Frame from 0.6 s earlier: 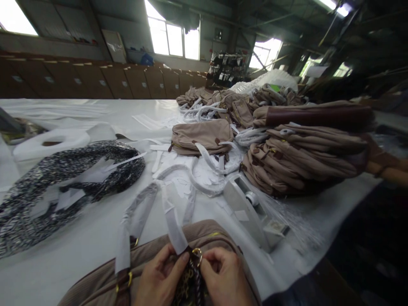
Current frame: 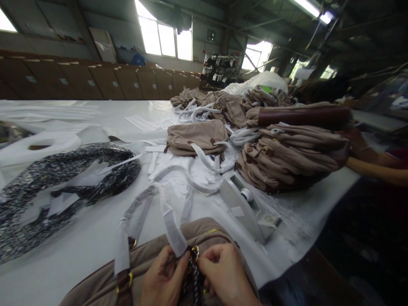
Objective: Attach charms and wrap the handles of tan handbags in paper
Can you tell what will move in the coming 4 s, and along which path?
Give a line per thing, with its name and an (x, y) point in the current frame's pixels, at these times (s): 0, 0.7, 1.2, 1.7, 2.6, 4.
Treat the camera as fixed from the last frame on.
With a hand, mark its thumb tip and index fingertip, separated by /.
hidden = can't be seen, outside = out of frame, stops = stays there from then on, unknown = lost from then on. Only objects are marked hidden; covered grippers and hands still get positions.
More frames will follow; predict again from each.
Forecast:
tan handbag with paper-wrapped handles: (156, 272) (152, 271) (152, 272) (150, 272) (152, 263) (157, 254)
gold ring charm with braided cord: (194, 272) (193, 272) (192, 272) (192, 272) (192, 262) (187, 256)
left hand: (193, 253)/(187, 247) (190, 254)/(186, 248) (191, 252)/(188, 249) (189, 252)/(187, 248) (183, 240)/(182, 241) (188, 237)/(185, 241)
right hand: (200, 261)/(198, 269) (201, 268)/(200, 274) (202, 267)/(200, 274) (198, 260)/(199, 271) (193, 251)/(199, 260) (187, 240)/(190, 247)

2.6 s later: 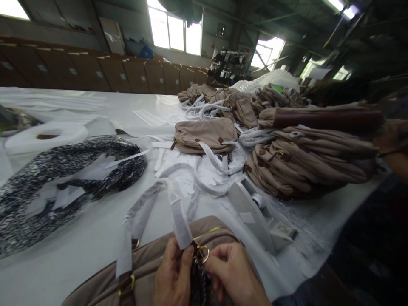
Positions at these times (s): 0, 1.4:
tan handbag with paper-wrapped handles: (159, 270) (165, 262)
gold ring charm with braided cord: (201, 272) (196, 265)
right hand: (203, 260)/(209, 271) (197, 248)/(199, 255)

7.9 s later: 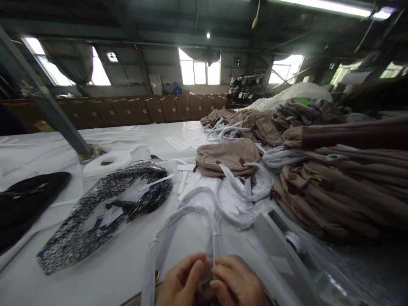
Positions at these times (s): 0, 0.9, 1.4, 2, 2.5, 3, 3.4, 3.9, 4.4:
tan handbag with paper-wrapped handles: (185, 299) (213, 270) (210, 267) outside hidden hidden hidden hidden hidden
white paper strip: hidden hidden hidden (242, 211) outside outside (145, 282) (126, 248) (147, 229)
left hand: (198, 251)/(197, 245) (194, 203)/(200, 189) (186, 195)/(189, 196) (169, 195)/(155, 212) unknown
right hand: (219, 277)/(214, 275) (226, 197)/(229, 198) (225, 194)/(227, 194) (260, 225)/(238, 232) outside outside/(140, 298) unknown

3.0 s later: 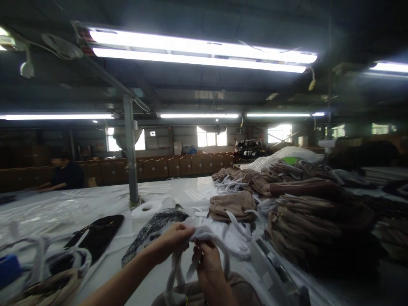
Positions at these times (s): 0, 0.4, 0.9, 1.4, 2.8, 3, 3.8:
tan handbag with paper-wrapped handles: (201, 292) (202, 289) (204, 277) (205, 278) (212, 288) (212, 291) outside
white paper strip: (193, 262) (197, 237) (199, 214) (202, 212) (207, 216) (203, 213) (205, 229)
left hand: (198, 227)/(195, 239) (198, 225)/(196, 231) (199, 206)/(198, 210) (204, 211)/(203, 214) (213, 210)/(207, 215) (206, 200)/(205, 204) (186, 210)/(182, 212)
right hand: (198, 237)/(197, 239) (200, 254)/(199, 248) (202, 213)/(200, 218) (201, 213)/(202, 221) (210, 215)/(209, 213) (207, 216)/(207, 218) (223, 239)/(221, 243)

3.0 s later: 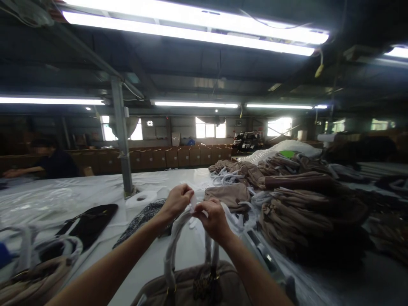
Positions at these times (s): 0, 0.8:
tan handbag with paper-wrapped handles: (194, 286) (186, 300)
white paper strip: (193, 206) (196, 221)
left hand: (196, 193)/(194, 197) (175, 202)/(172, 204)
right hand: (195, 210)/(195, 211) (213, 231)/(211, 235)

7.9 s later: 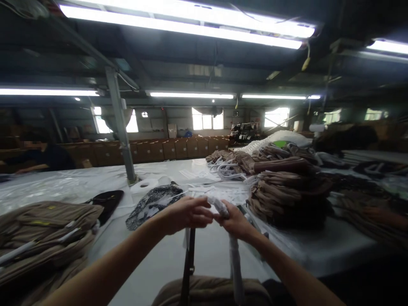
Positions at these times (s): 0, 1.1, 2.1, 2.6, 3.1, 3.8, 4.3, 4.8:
tan handbag with paper-wrapped handles: (214, 292) (201, 288) (197, 221) (182, 233) (193, 238) (194, 239) (202, 234) (193, 229)
white paper strip: hidden hidden hidden (209, 198) (201, 196) (200, 214) (200, 231) (196, 199)
left hand: (209, 197)/(209, 202) (168, 228)/(164, 235) (186, 204)/(181, 212) (182, 206)/(179, 213) (195, 196)/(194, 205) (199, 195)/(195, 207) (199, 200)/(194, 218) (204, 200)/(202, 207)
right hand: (216, 218)/(213, 212) (216, 232)/(215, 234) (209, 201)/(208, 204) (207, 201)/(210, 201) (204, 201)/(207, 211) unknown

